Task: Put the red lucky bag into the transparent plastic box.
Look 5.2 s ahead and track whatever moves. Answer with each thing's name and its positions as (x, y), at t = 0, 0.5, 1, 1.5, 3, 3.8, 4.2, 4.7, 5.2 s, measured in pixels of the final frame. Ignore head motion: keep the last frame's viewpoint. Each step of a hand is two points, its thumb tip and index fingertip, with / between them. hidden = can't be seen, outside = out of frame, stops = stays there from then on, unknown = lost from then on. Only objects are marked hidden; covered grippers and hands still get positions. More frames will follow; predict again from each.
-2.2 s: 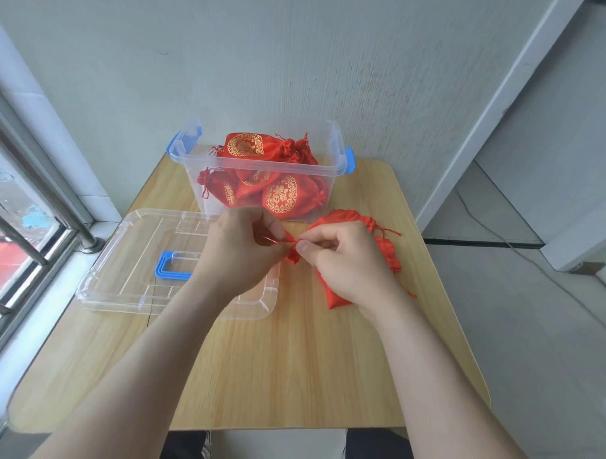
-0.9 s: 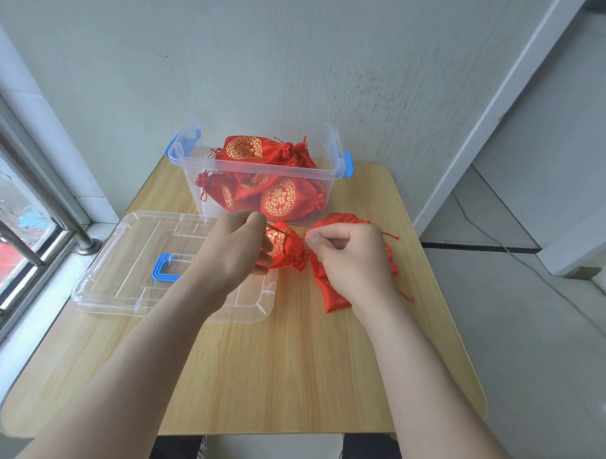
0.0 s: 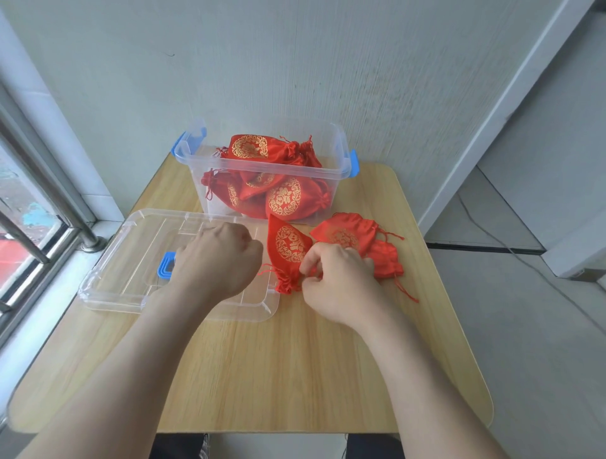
red drawstring lucky bag with gold emblem: (288, 250) (288, 245) (288, 246) (281, 241) (291, 319) (303, 336) (312, 339) stops
left hand: (250, 241)/(245, 260) (280, 286)/(281, 265) (271, 272)/(277, 274) (277, 240)/(257, 266) (304, 278)/(266, 308) (317, 284)/(301, 321) (322, 292)/(303, 323) (313, 314)/(315, 325) (298, 324)/(298, 345)
right hand: (311, 279)/(303, 271) (291, 288)/(290, 274) (299, 277)/(285, 266) (299, 254)/(290, 249) (320, 312)/(304, 303) (307, 308)/(305, 305) (316, 301)/(313, 322) (331, 304)/(326, 310) (326, 306)/(323, 291)

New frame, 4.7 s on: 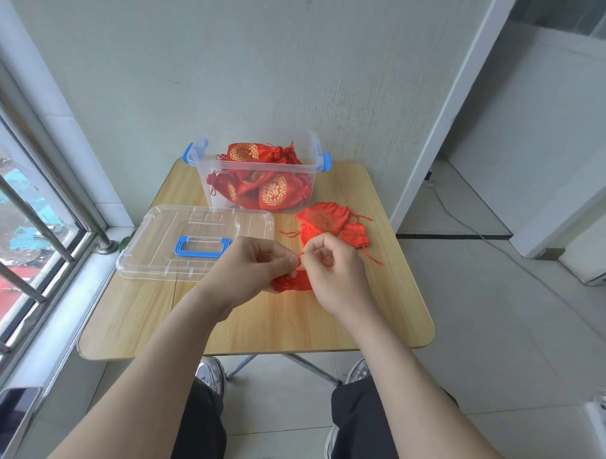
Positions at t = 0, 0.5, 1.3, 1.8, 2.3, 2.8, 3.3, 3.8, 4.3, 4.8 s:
red drawstring lucky bag with gold emblem: (294, 279) (295, 276) (296, 269) (288, 269) (288, 269) (290, 266) (286, 261) (288, 265) (287, 271) (283, 269)
left hand: (295, 261)/(297, 269) (285, 271)/(286, 284) (283, 264)/(285, 278) (281, 267)/(288, 272) (286, 270)/(279, 259) (284, 257)/(291, 254) (288, 262)/(297, 253) (286, 260)/(283, 271) (289, 238)/(279, 269) (277, 242)/(267, 260)
right hand: (307, 255)/(304, 258) (304, 254)/(301, 243) (289, 275)/(286, 260) (292, 260)/(280, 258) (299, 259)/(287, 254) (299, 271)/(293, 270) (296, 264)/(296, 263) (292, 268)/(288, 266) (294, 262)/(291, 262) (294, 271)/(289, 261)

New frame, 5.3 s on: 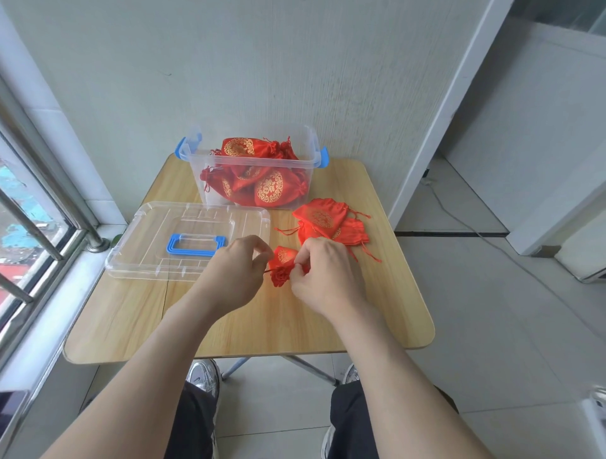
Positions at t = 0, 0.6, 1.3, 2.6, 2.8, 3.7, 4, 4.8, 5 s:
red drawstring lucky bag with gold emblem: (284, 262) (272, 219) (262, 118) (270, 167) stops
red drawstring lucky bag with gold emblem: (321, 217) (321, 217) (321, 217) (321, 217) (317, 210) (323, 191) (296, 205) (271, 217) (267, 212)
left hand: (261, 250)/(269, 255) (270, 217)/(265, 215) (239, 230)/(245, 224) (249, 232)/(254, 225) (255, 231)/(263, 223) (287, 213)/(292, 220) (275, 197)/(285, 199) (258, 190)/(261, 197) (253, 173)/(258, 200)
right hand: (299, 264)/(298, 264) (277, 223)/(298, 203) (266, 136)/(275, 113) (271, 197)/(269, 188) (304, 220)/(306, 210) (344, 189)/(335, 185) (321, 214)/(310, 204) (286, 208)/(286, 222) (290, 201)/(287, 214)

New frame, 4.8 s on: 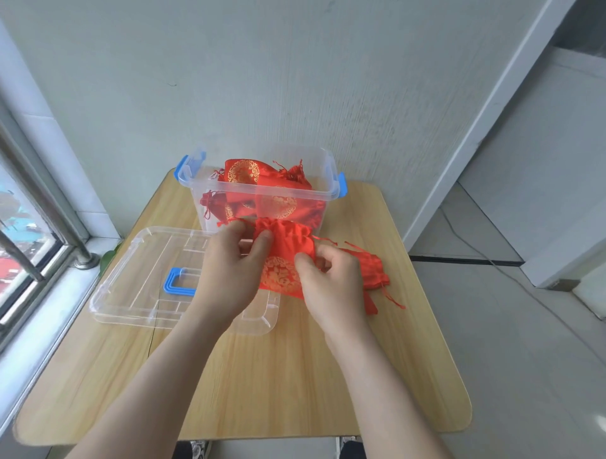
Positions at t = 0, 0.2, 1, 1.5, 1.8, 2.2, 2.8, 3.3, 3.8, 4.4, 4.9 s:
red drawstring lucky bag with gold emblem: (281, 260) (277, 255) (275, 237) (275, 239) (275, 243) (273, 240) (280, 273) (289, 287) (284, 286) (286, 282) (278, 289)
left hand: (267, 229)/(271, 237) (263, 209)/(267, 240) (254, 208)/(261, 215) (254, 209)/(258, 217) (254, 210)/(259, 218) (238, 205)/(246, 218) (234, 225)/(233, 226) (316, 250)/(316, 252) (306, 240)/(306, 252) (276, 222)/(285, 238) (279, 225)/(291, 223)
right hand: (299, 251)/(298, 267) (305, 243)/(300, 257) (312, 220)/(301, 215) (323, 239)/(315, 235) (314, 223)/(303, 254) (315, 221)/(328, 255) (328, 228)/(341, 247) (312, 212)/(321, 246) (309, 240)/(301, 235) (304, 243)/(302, 247) (306, 241)/(302, 238)

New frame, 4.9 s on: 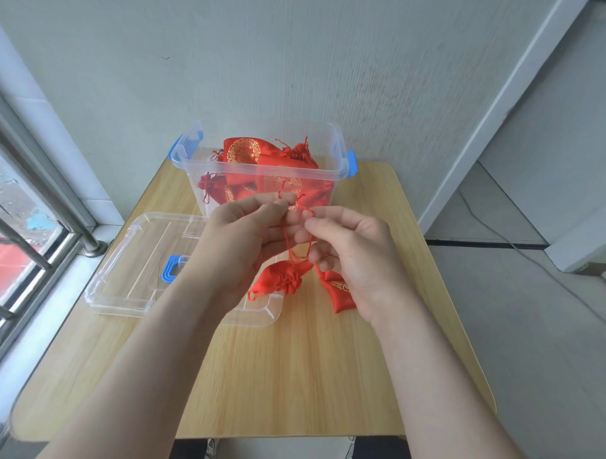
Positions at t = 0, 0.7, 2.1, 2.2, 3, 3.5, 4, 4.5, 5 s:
red drawstring lucky bag with gold emblem: (279, 278) (283, 276) (280, 279) (277, 279) (273, 290) (272, 293) (245, 329) (250, 330) (255, 324)
left hand: (280, 208)/(293, 206) (301, 212)/(313, 215) (310, 230)/(305, 257) (311, 233)/(301, 260) (290, 248)/(294, 264) (304, 228)/(301, 240) (304, 223)/(303, 238) (299, 226)/(308, 231) (304, 220)/(309, 222)
right hand: (310, 225)/(307, 222) (308, 221)/(306, 231) (320, 222)/(311, 225) (325, 211)/(318, 215) (348, 210)/(339, 213) (322, 220)/(316, 220) (326, 219)/(320, 210) (329, 215)/(322, 221) (322, 213)/(319, 219)

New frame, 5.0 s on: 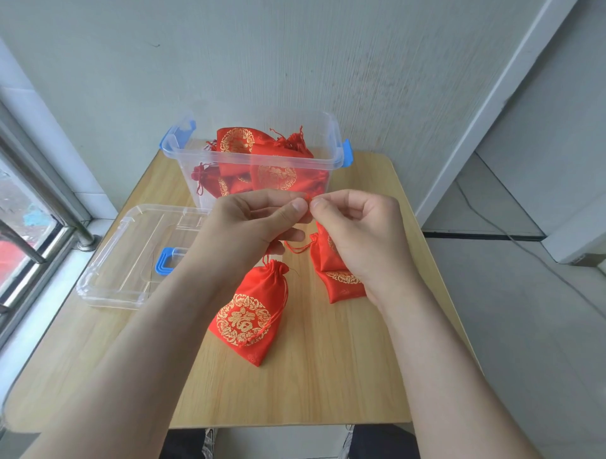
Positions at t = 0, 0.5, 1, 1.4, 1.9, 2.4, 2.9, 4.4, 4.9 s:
red drawstring lucky bag with gold emblem: (248, 314) (244, 319) (245, 322) (242, 322) (241, 321) (241, 310) (241, 310) (298, 293) (293, 293)
left hand: (298, 209)/(303, 211) (291, 213)/(294, 218) (285, 209)/(291, 210) (296, 210)/(300, 215) (298, 227)/(301, 229) (296, 224)/(299, 232) (291, 229)/(288, 240) (291, 240)/(310, 233) (299, 233)/(304, 237)
right hand: (316, 202)/(313, 208) (308, 211)/(315, 209) (312, 219)/(308, 217) (301, 220)/(300, 208) (312, 219)/(308, 218) (319, 220)/(311, 218) (304, 221)/(291, 207) (307, 236)/(319, 252) (315, 234)/(315, 249)

